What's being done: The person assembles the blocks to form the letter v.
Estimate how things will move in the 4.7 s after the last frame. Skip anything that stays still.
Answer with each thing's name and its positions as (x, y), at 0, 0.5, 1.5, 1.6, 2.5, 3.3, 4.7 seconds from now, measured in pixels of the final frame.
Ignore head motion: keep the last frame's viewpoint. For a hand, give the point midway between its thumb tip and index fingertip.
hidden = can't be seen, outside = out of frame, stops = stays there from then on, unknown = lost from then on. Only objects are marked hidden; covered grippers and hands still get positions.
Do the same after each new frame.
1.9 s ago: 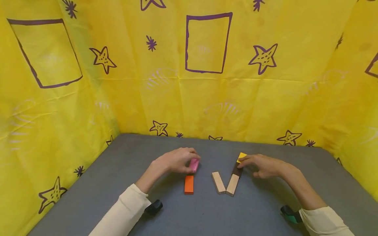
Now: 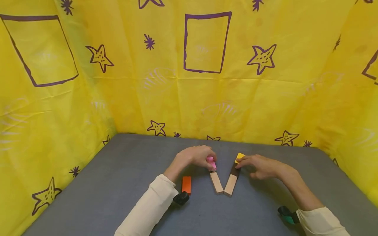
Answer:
left hand: (213, 168) (213, 171) (211, 174) (211, 174) (211, 176) (211, 174) (208, 170)

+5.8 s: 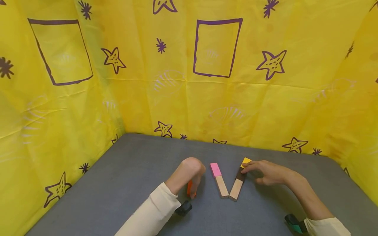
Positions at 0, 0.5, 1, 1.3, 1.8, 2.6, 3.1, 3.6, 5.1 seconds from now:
orange block: (191, 188) (190, 183) (195, 170) (206, 158) (212, 154) stops
left hand: (191, 191) (188, 188) (196, 168) (203, 162) (210, 159) (213, 161) stops

